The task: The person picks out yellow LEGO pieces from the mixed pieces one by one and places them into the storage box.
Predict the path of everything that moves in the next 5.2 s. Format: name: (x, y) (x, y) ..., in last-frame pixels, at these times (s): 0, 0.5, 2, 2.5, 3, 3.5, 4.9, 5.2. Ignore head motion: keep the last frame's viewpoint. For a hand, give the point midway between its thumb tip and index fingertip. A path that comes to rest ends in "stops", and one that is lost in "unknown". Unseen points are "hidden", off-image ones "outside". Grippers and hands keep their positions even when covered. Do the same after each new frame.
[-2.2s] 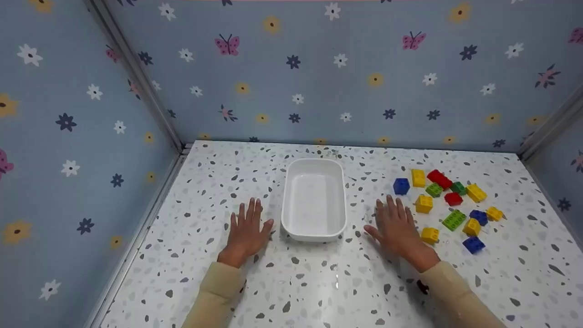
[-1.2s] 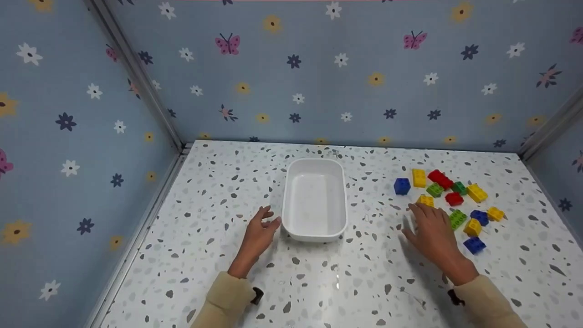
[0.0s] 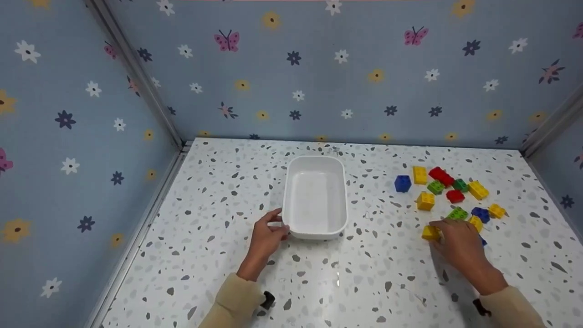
small yellow square brick: (430, 233) (430, 233) (402, 210) (389, 203) (377, 197) (368, 194) (333, 194) (323, 197)
right hand: (422, 230) (424, 230) (397, 207) (383, 201) (370, 194) (361, 190) (327, 190) (319, 191)

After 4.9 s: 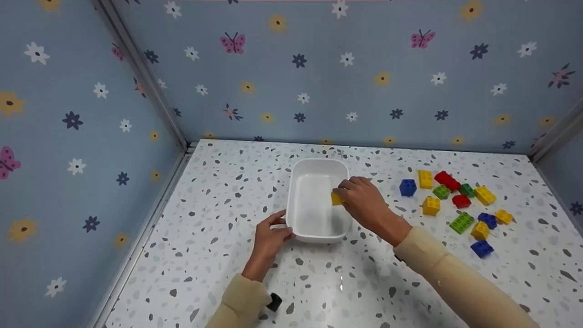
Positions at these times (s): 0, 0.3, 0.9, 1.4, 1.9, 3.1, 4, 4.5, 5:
small yellow square brick: (337, 198) (328, 200) (315, 208) (310, 212) (306, 219) stops
right hand: (332, 193) (323, 194) (310, 201) (305, 205) (300, 211) (312, 204) (341, 196) (365, 193) (389, 194)

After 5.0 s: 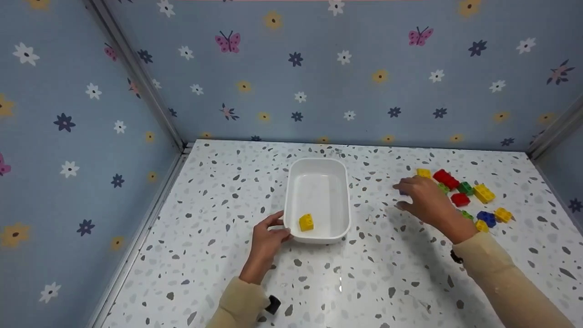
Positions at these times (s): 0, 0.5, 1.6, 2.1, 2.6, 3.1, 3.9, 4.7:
small yellow square brick: (430, 204) (430, 204) (429, 205) (430, 205) (425, 202) (409, 192) (382, 186) (358, 183)
right hand: (388, 193) (407, 197) (422, 201) (424, 199) (420, 196) (402, 188) (374, 182) (350, 179)

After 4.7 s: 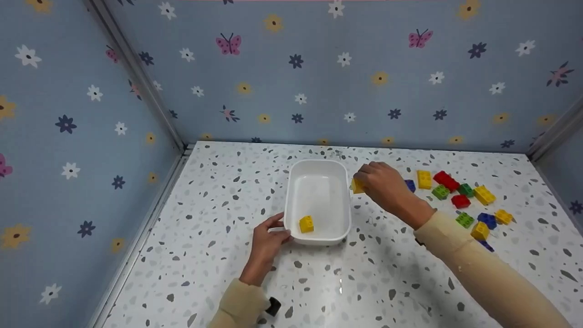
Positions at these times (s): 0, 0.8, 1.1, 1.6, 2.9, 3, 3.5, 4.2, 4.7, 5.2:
small yellow square brick: (358, 185) (333, 190) (326, 192) (318, 195) (306, 205) stops
right hand: (351, 180) (326, 184) (321, 185) (310, 187) (296, 193) (295, 194) (296, 195) (309, 189) (323, 187) (337, 185)

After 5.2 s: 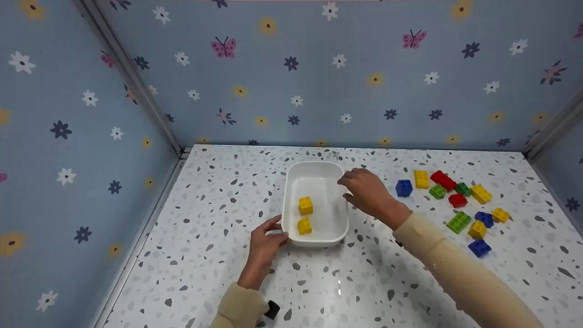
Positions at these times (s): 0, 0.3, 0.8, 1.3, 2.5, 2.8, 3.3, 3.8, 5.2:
right hand: (334, 186) (343, 183) (366, 178) (387, 176) (412, 173) (413, 173) stops

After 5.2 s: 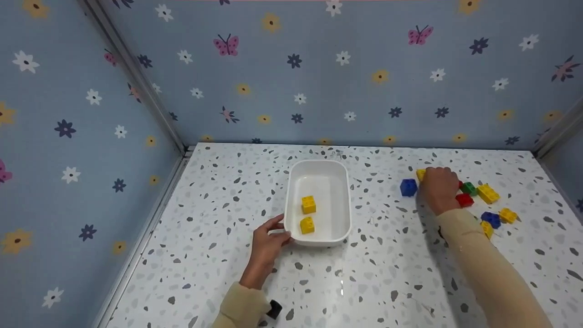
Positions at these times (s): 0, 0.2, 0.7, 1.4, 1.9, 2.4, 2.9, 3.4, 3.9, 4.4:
long yellow rectangular brick: (421, 174) (422, 172) (417, 163) (394, 157) (365, 158) (342, 163) (327, 170) (320, 178) (317, 181) (316, 185)
right hand: (420, 176) (420, 173) (414, 162) (392, 156) (364, 157) (340, 161) (326, 167) (318, 175) (315, 177) (313, 180)

